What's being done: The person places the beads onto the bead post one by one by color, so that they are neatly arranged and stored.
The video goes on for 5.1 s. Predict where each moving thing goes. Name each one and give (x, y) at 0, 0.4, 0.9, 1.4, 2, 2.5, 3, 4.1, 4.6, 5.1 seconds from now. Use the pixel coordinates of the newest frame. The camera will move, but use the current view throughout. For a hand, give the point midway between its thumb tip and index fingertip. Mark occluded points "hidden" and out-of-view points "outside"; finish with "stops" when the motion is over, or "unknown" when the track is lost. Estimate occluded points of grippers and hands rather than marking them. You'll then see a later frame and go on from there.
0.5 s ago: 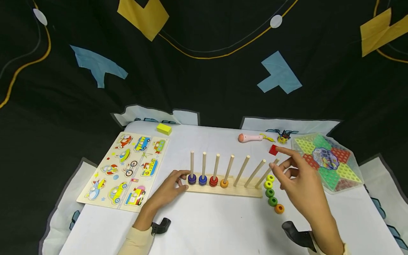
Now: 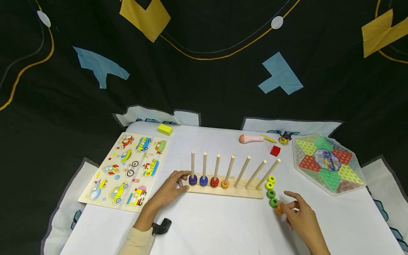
orange bead: (279, 210) (281, 209) (284, 205) (294, 169) (246, 151) (235, 154) (226, 182) stops
right hand: (274, 194) (272, 206) (276, 203) (285, 169) (239, 153) (227, 156) (227, 154) (279, 174) (267, 197) (266, 200)

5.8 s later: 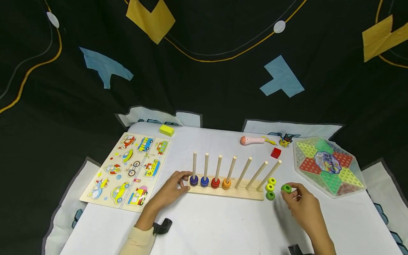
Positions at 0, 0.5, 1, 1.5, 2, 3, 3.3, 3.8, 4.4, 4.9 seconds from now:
green bead: (286, 188) (289, 159) (258, 154) (252, 156) (236, 186) stops
right hand: (278, 186) (280, 159) (251, 155) (245, 157) (244, 156) (277, 176) (270, 187) (263, 193) (264, 194) (270, 190)

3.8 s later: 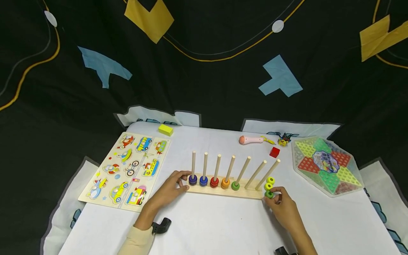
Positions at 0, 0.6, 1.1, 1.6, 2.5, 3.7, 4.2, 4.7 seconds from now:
green bead: (270, 194) (269, 195) (275, 191) (290, 165) (252, 155) (237, 182) stops
right hand: (262, 192) (262, 193) (268, 189) (282, 163) (246, 156) (279, 159) (263, 183) (259, 188)

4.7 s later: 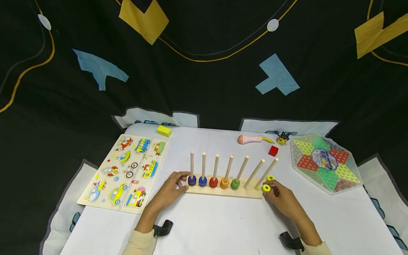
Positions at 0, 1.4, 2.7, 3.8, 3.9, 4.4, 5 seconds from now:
yellow bead: (266, 188) (264, 158) (262, 161) (262, 162) (262, 162) (245, 186) (245, 186)
right hand: (258, 187) (257, 158) (259, 160) (258, 163) (258, 163) (270, 154) (262, 178)

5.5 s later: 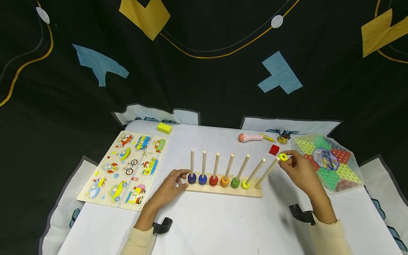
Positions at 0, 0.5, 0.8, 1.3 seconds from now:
yellow bead: (283, 157) (279, 149) (267, 157) (247, 183)
right hand: (274, 158) (270, 150) (259, 158) (256, 157)

